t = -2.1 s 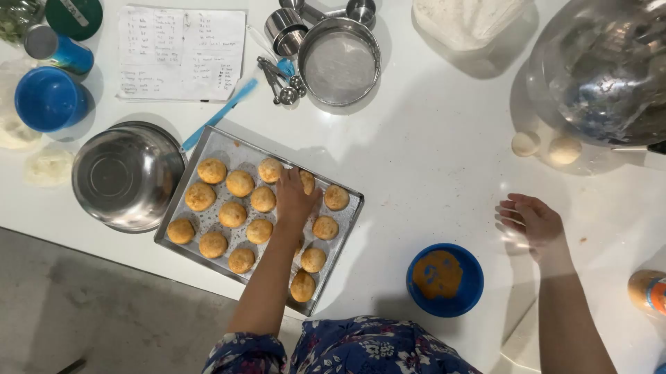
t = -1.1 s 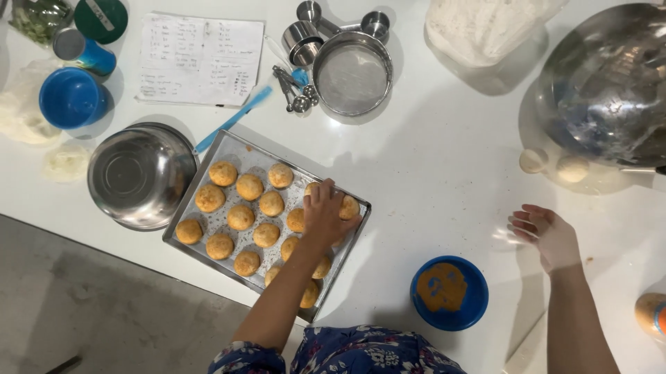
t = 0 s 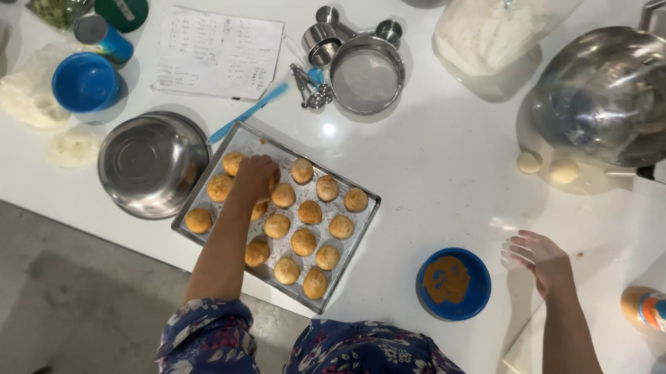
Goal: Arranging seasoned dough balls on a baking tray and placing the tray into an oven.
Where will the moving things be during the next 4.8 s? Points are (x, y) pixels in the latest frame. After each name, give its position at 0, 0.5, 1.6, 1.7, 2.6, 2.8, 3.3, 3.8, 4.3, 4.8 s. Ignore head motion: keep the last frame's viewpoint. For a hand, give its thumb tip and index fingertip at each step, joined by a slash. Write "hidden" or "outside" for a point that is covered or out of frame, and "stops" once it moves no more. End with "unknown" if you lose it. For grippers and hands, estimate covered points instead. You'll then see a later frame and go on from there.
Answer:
blue bowl of seasoning: (454, 284) (454, 284) (454, 284) (454, 284) (454, 277) (462, 276) (469, 270) (467, 290) (465, 283) (453, 276)
pale dough ball: (563, 171) (563, 171) (586, 193) (568, 224) (472, 283) (477, 286) (481, 284) (474, 299) (463, 281) (456, 278)
seasoned dough ball: (234, 163) hidden (238, 178) (241, 175) (245, 170) stops
left hand: (265, 192)/(275, 169) (253, 192)/(257, 172) (245, 189)/(243, 163) (247, 186)/(243, 164) (383, 240)/(386, 211) (394, 255)/(406, 229) (425, 275)/(444, 252) (441, 283)/(460, 263) (433, 277)/(445, 259) (424, 274)/(437, 255)
right hand: (528, 241)/(520, 234) (546, 256)/(535, 248) (561, 195)/(583, 189) (535, 230)/(560, 218) (490, 291)/(502, 277) (496, 293)/(505, 277) (485, 290)/(488, 278) (487, 296)/(490, 280) (446, 296)/(464, 264) (455, 284)/(456, 285)

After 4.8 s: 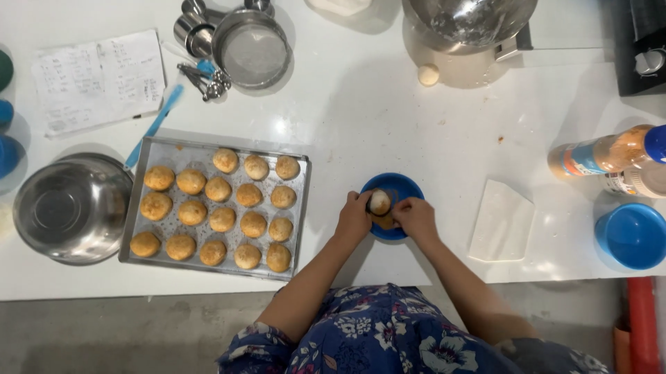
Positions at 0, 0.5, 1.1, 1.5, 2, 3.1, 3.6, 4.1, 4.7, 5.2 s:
pale dough ball: (379, 203) (378, 212) (390, 218) (384, 217) (380, 210) (377, 211) (370, 199) (375, 202) (377, 200) (378, 198)
seasoned dough ball: (193, 212) (193, 212) (193, 212) (193, 212) (193, 212) (193, 212) (179, 208) (183, 212) (184, 218) (185, 223)
left hand: (365, 213)/(371, 193) (372, 215)/(375, 201) (373, 217)/(373, 201) (264, 187)/(255, 172) (174, 197)/(143, 190) (166, 176)/(160, 168) (199, 214)/(176, 199) (196, 213)/(173, 203) (199, 198)/(193, 176) (219, 206)/(213, 182)
right hand: (393, 212)/(396, 213) (375, 200)/(381, 194) (387, 232)/(390, 207) (383, 207)/(393, 203) (391, 202)/(395, 198) (372, 220)/(379, 198) (386, 188)/(389, 198) (368, 210)/(383, 188) stops

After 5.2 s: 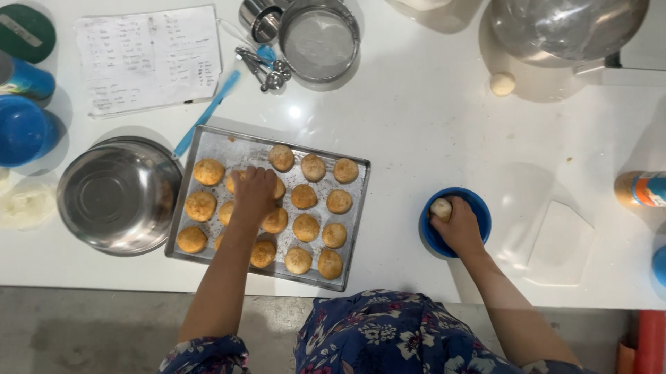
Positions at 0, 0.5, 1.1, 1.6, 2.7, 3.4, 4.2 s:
pale dough ball: (441, 209) (452, 208) (436, 225) (435, 225) (453, 218) (457, 212) (438, 226)
left hand: (273, 205)/(269, 180) (299, 203)/(288, 174) (428, 224)/(420, 203) (427, 222)/(425, 205) (431, 220)/(429, 205) stops
right hand: (432, 218)/(445, 201) (444, 222)/(461, 195) (462, 220)/(458, 199) (451, 223)/(451, 219) (469, 216)/(473, 206) (474, 217)/(468, 202) (450, 217)/(441, 214)

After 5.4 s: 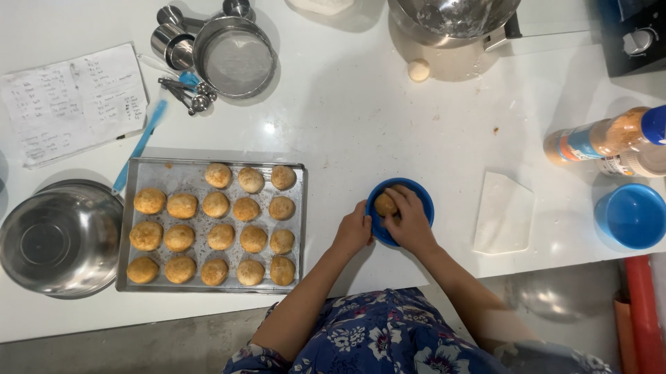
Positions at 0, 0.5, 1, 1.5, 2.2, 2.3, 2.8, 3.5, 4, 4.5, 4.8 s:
pale dough ball: (385, 205) (398, 207) (396, 209) (403, 221) (240, 177) (197, 170) (185, 165) stops
pale dough ball: (418, 71) (418, 71) (418, 71) (418, 71) (418, 71) (418, 71) (418, 71) (426, 80) (430, 86) (390, 199) (374, 202)
seasoned dough ball: (182, 206) (182, 206) (182, 206) (182, 206) (182, 206) (182, 206) hidden hidden (180, 190) (179, 197) (178, 202)
left hand: (369, 216)/(369, 202) (369, 215)/(370, 203) (373, 217)/(373, 201) (410, 239)/(407, 201) (252, 177)/(251, 163) (211, 169)/(205, 162) (201, 168)/(169, 152) (197, 170)/(166, 159) (193, 192)/(165, 179) (210, 178)/(187, 166) (272, 208)/(261, 199)
right hand: (386, 216)/(387, 189) (410, 203)/(415, 194) (388, 208)/(393, 200) (412, 197)/(396, 209) (400, 196)/(394, 211) (399, 192)/(393, 205) (402, 151)/(396, 164) (398, 87)/(408, 64) (424, 89)/(435, 82) (387, 198)/(394, 180) (402, 200)/(411, 185)

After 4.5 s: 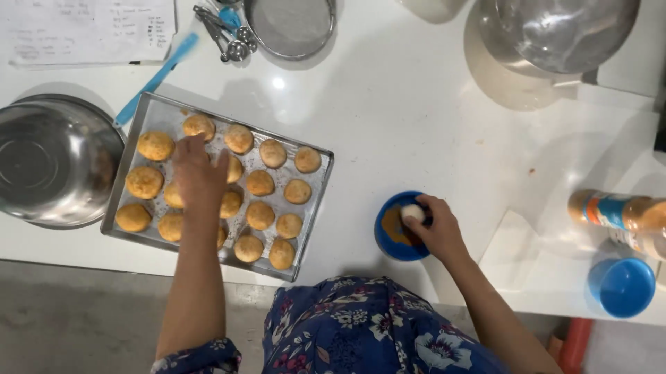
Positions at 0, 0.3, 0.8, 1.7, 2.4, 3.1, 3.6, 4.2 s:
blue bowl of seasoning: (407, 225) (407, 225) (411, 210) (412, 193) (420, 183) (402, 204) (400, 209) (398, 209)
pale dough ball: (412, 214) (393, 211) (399, 219) (401, 204) (403, 190) (404, 199) (404, 200) (389, 205)
left hand: (226, 153)/(202, 134) (293, 204)/(283, 191) (326, 249)/(319, 232) (331, 250)/(325, 234) (342, 256)/(337, 234) (346, 258)/(342, 243) (357, 249)/(350, 224) (370, 254)/(364, 222)
right hand: (412, 215)/(422, 197) (425, 217)/(435, 203) (433, 221)/(433, 206) (426, 215)/(430, 200) (429, 208)/(436, 193) (427, 219)/(430, 204) (422, 220)/(435, 205) (385, 207)/(390, 192)

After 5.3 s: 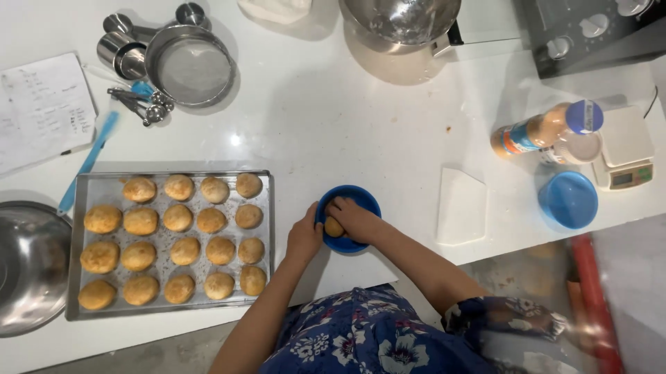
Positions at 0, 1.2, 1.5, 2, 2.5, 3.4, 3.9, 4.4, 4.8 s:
pale dough ball: (334, 225) (351, 222) (347, 220) (352, 214) (357, 223) (335, 218) (347, 211) (357, 210) (363, 219)
left hand: (320, 225)/(317, 201) (321, 220)/(318, 199) (322, 219)/(319, 198) (319, 210)/(314, 191) (334, 216)/(339, 200) (323, 224)/(324, 205) (299, 218)/(299, 199) (192, 257)/(186, 242) (121, 291)/(110, 277)
right hand: (346, 234)/(330, 212) (354, 230)/(350, 207) (346, 232)/(348, 208) (355, 192)/(339, 205) (349, 208)/(347, 218) (330, 228)/(332, 204) (341, 212)/(344, 199) (350, 206)/(347, 206) (352, 205)/(351, 210)

